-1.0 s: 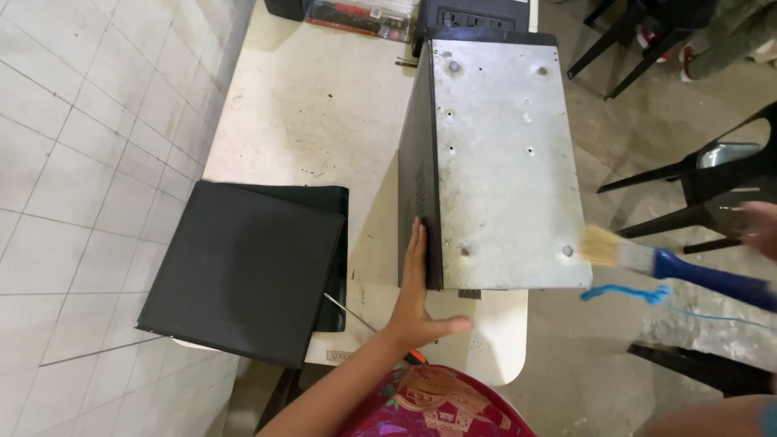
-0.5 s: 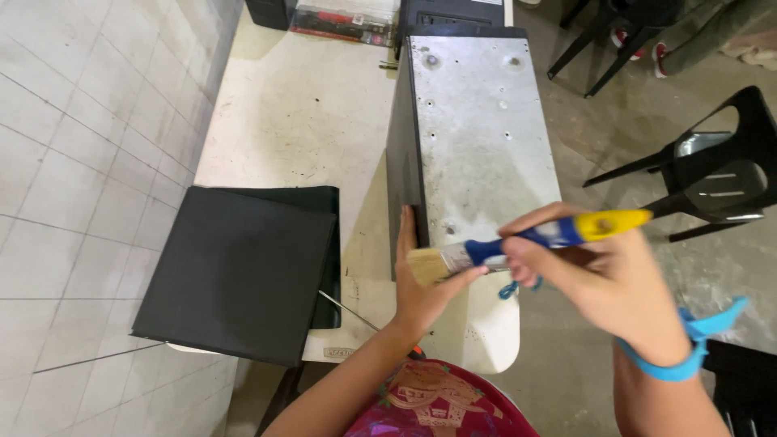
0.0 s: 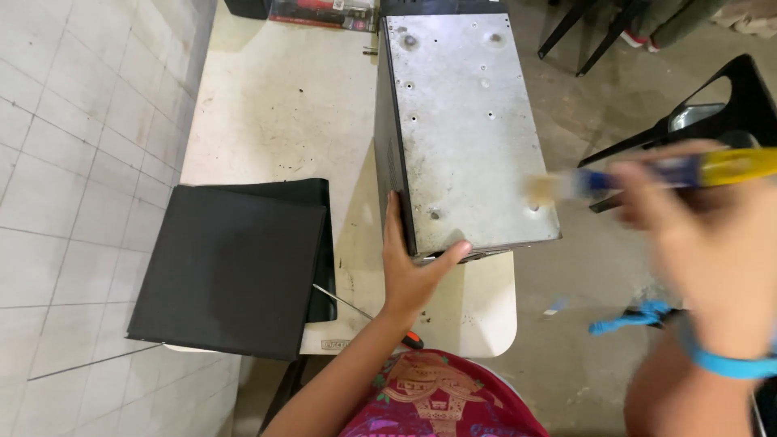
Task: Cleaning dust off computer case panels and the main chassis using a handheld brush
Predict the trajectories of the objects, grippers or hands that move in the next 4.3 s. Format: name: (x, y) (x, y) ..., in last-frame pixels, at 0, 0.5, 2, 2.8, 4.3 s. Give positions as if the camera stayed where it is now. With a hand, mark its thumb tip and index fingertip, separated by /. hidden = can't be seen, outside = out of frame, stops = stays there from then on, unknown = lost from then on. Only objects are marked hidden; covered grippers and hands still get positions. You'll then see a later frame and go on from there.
paintbrush with blue and yellow handle: (656, 174) (681, 103) (557, 34) outside (514, 139)
left hand: (463, 244)/(391, 193) (459, 240)/(397, 191) (463, 240)/(398, 190) (451, 231)/(397, 188) (450, 233)/(397, 189)
right hand: (621, 168)/(631, 170) (635, 103)/(665, 102) (538, 48)/(538, 39) outside (508, 122)/(496, 116)

